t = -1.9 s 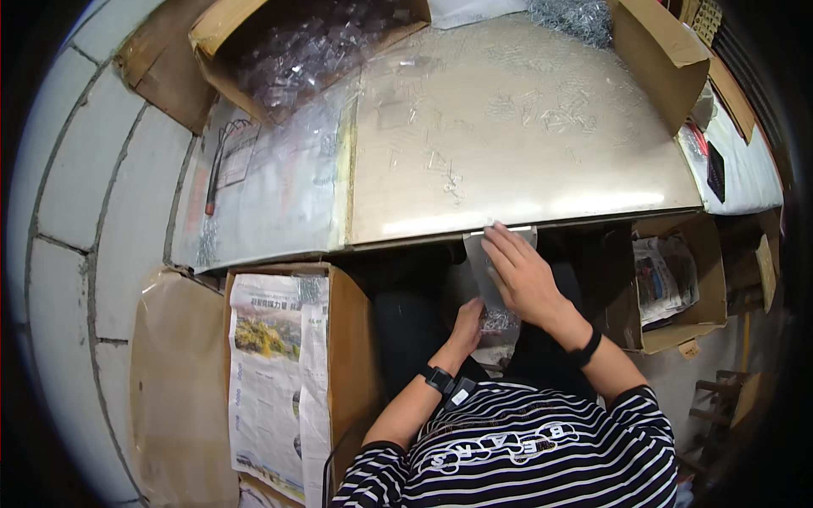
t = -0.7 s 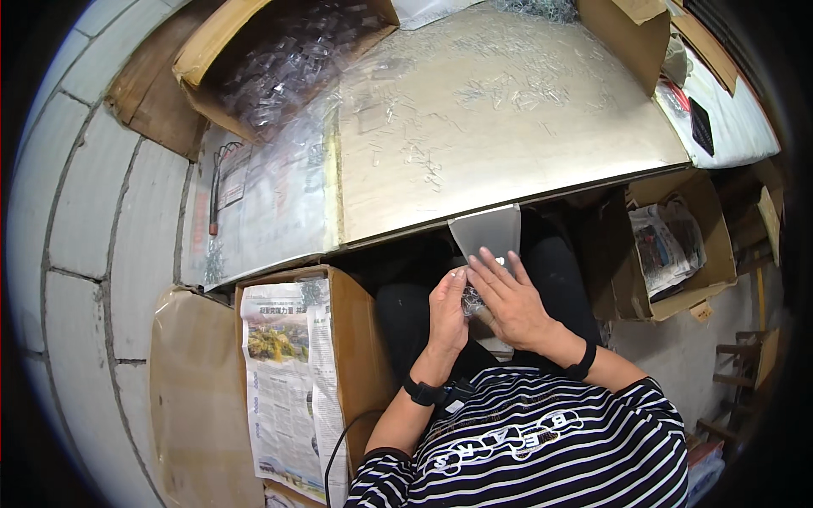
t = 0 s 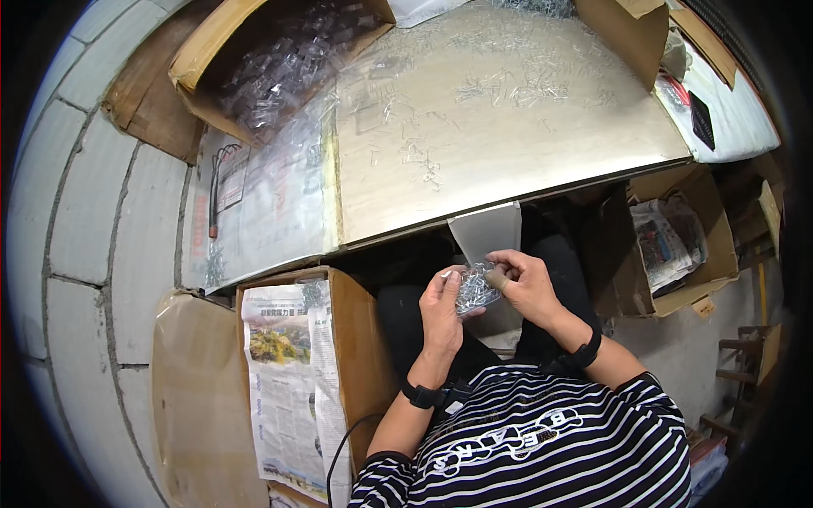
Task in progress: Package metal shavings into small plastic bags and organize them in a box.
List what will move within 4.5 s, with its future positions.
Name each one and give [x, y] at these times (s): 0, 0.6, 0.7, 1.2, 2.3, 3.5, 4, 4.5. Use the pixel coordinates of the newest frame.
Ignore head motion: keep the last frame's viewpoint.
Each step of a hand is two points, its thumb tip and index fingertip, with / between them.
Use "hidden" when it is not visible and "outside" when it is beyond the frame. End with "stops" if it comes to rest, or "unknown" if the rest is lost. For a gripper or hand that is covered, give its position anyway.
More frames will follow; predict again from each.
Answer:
small clear plastic pack for metal pins: [476, 288] [483, 282] [481, 283] [447, 285] [251, 300] hidden hidden hidden
small clear plastic pack for metal pins: hidden hidden hidden hidden hidden hidden [337, 130] [361, 159]
left hand: [454, 273]/[464, 269] [468, 268]/[476, 262] [469, 267]/[477, 261] [430, 274]/[443, 268] [251, 292]/[257, 292] [310, 193]/[309, 190] [347, 135]/[335, 130] [382, 170]/[382, 151]
right hand: [491, 274]/[488, 262] [508, 265]/[509, 264] [502, 267]/[502, 266] [507, 274]/[497, 250] [504, 275]/[489, 259] [463, 109]/[458, 106] [400, 132]/[384, 124] [464, 129]/[455, 105]

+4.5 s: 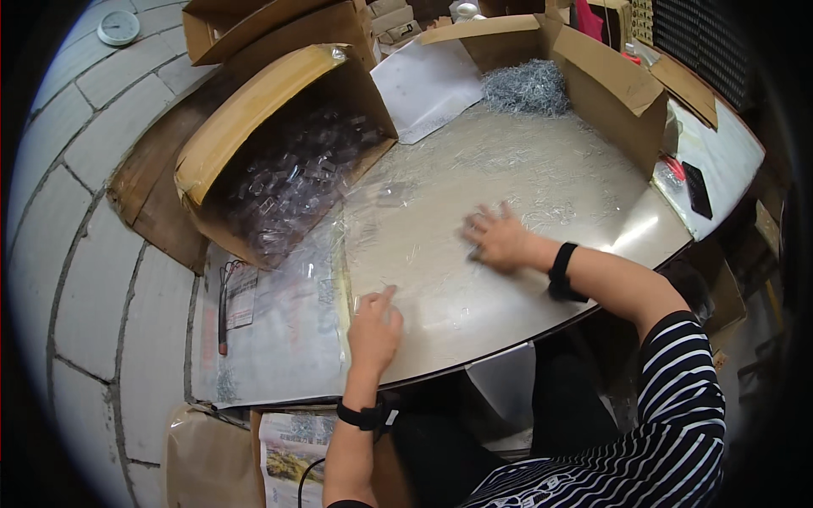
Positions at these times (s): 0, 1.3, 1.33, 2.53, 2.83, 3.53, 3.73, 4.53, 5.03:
small clear plastic pack for metal pins: [373, 302] [513, 426] [514, 427] [480, 430] [482, 425] [479, 438] [478, 429] [469, 434] [462, 427]
left hand: [396, 313]/[394, 293] [491, 397]/[510, 395] [491, 398]/[511, 395] [458, 408]/[478, 405] [463, 412]/[478, 405] [464, 417]/[477, 409] [459, 421]/[472, 408] [448, 427]/[465, 409] [448, 434]/[449, 410]
right hand: [472, 262]/[462, 235] [495, 377]/[481, 361] [504, 386]/[488, 371] [503, 438]/[484, 416] [504, 427]/[492, 396] [501, 440]/[479, 426] [507, 427]/[496, 408] [493, 435]/[474, 419] [506, 419]/[494, 400]

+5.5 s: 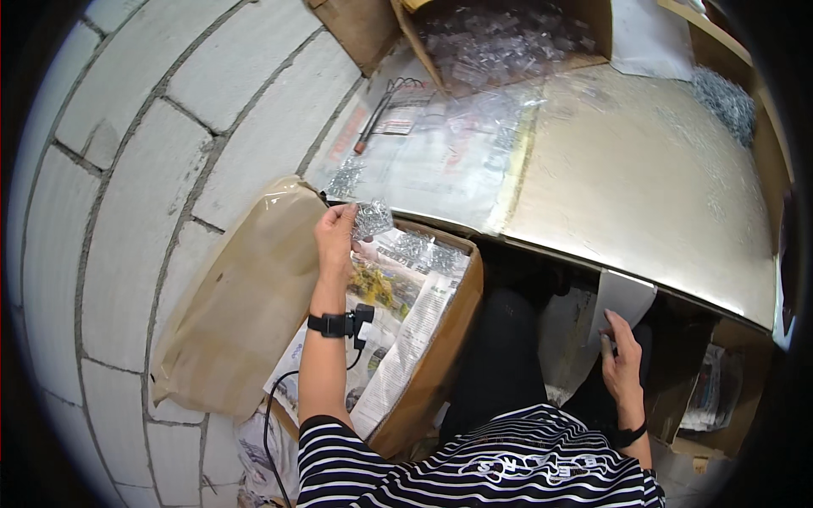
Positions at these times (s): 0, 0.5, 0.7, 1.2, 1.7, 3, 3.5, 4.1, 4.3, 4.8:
small clear plastic pack for metal pins: [371, 220] [383, 236] stops
small clear plastic pack for metal pins: hidden hidden hidden [474, 134] [532, 150] [528, 340] [522, 342] [530, 339] stops
small heap of metal pins: hidden hidden hidden hidden [706, 204] [681, 223] stops
left hand: [353, 203]/[357, 209] [366, 221]/[370, 227] [354, 226]/[355, 228] [473, 141]/[463, 143] [522, 144]/[518, 141] [512, 317]/[526, 327] [506, 322]/[521, 328] [521, 323]/[536, 325] [520, 322]/[536, 324] [523, 317]/[535, 323]
right hand: [606, 340]/[607, 315] [596, 340]/[592, 312] [607, 331]/[604, 305] [711, 216]/[716, 198] [678, 196]/[684, 174] [698, 182]/[696, 176] [661, 141]/[659, 139] [438, 150]/[431, 149] [435, 146]/[426, 135] [728, 279]/[734, 274]

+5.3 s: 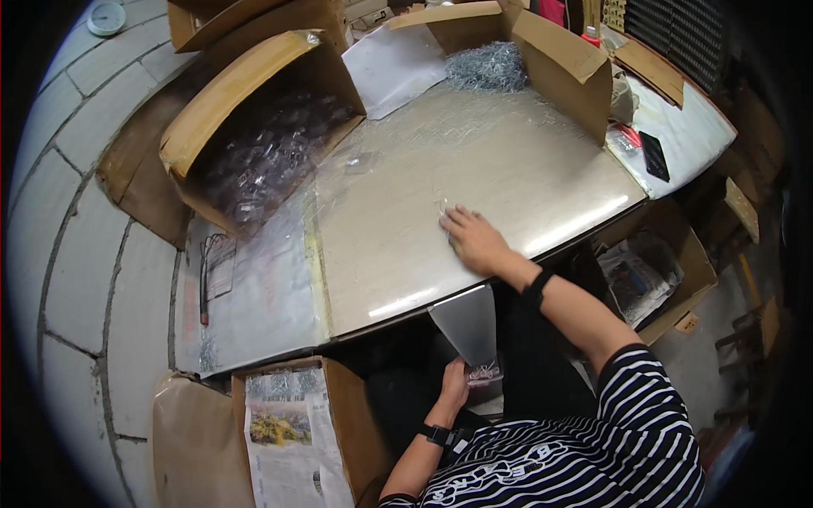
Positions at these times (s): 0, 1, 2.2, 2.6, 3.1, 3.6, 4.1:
small clear plastic pack for metal pins: [483, 377] [486, 382] [485, 383] [468, 377] [462, 368] [459, 359] [454, 369]
left hand: [463, 354]/[477, 353] [472, 362]/[479, 360] [469, 362]/[485, 364] [456, 366]/[465, 358] [441, 354]/[460, 348] [459, 370]/[450, 341] [428, 360]/[442, 348]
right hand: [453, 239]/[445, 220] [448, 208]/[438, 190] [497, 374]/[483, 366] [492, 367]/[484, 336] [474, 362]/[454, 343] [482, 346]/[469, 320] [464, 379]/[450, 343]

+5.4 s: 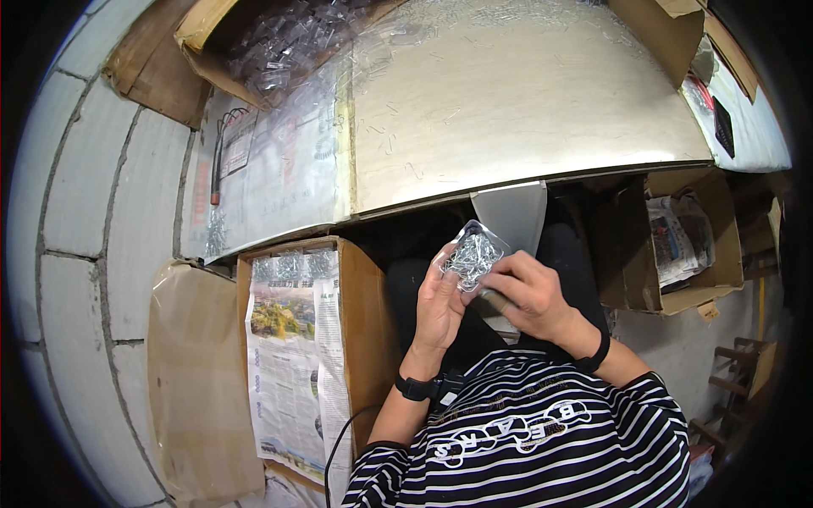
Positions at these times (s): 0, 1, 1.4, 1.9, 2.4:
small clear plastic pack for metal pins: [473, 257] [308, 295] [297, 306] [331, 289] [331, 289]
left hand: [453, 272]/[455, 245] [281, 297]/[296, 280] [273, 304]/[278, 301] [325, 312]/[326, 318] [326, 183]/[323, 170]
right hand: [494, 292]/[490, 276] [487, 262]/[467, 239] [528, 259]/[512, 240] [506, 283]/[490, 268] [537, 49]/[539, 34]

